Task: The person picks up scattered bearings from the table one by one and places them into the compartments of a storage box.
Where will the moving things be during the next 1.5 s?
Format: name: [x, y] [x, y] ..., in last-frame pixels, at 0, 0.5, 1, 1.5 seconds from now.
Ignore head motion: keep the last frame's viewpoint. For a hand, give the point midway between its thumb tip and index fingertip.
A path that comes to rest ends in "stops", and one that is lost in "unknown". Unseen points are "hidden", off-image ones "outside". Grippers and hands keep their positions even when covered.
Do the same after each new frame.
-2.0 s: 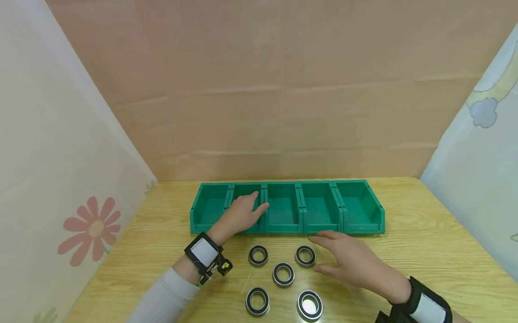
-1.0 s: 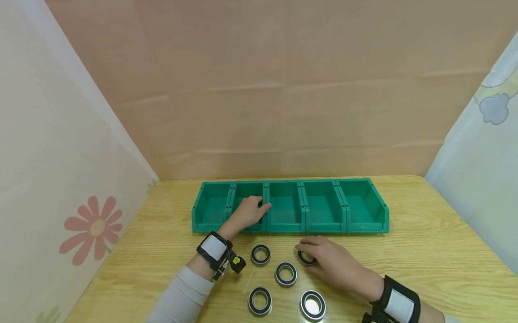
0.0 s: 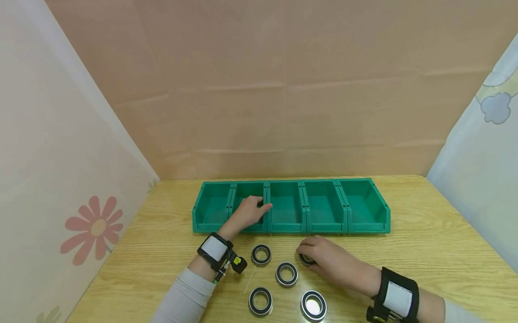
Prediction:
black and silver ball bearing: [308, 256] [312, 252] [317, 237] [326, 220]
right hand: [307, 264] [312, 260] [316, 245] [324, 228]

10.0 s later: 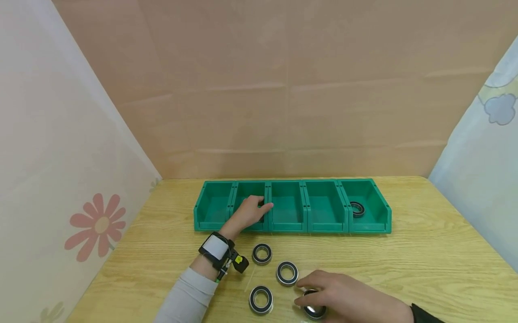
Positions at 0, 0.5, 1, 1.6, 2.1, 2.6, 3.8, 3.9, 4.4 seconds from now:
black and silver ball bearing: [314, 304] [313, 304] [313, 304] [313, 304] [313, 303] [314, 299] [319, 261] [319, 256] [321, 232]
right hand: outside outside outside outside outside [309, 321] [319, 275] [319, 269] [321, 243]

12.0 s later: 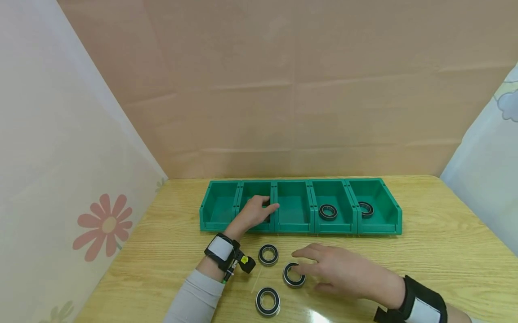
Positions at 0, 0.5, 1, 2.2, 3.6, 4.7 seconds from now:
black and silver ball bearing: [295, 275] [295, 274] [295, 274] [294, 274] [295, 265] [297, 241]
right hand: [307, 288] [299, 294] [293, 294] [294, 292] [297, 282] [301, 254]

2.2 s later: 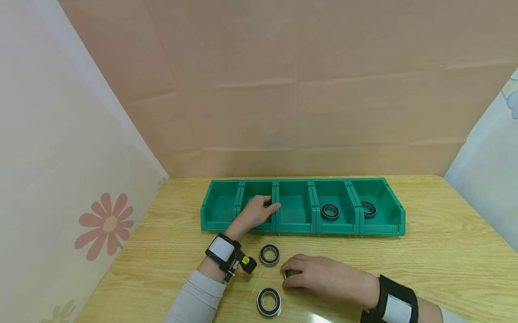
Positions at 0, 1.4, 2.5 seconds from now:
black and silver ball bearing: [295, 275] [296, 265] [298, 241]
right hand: [295, 293] [298, 283] [302, 254]

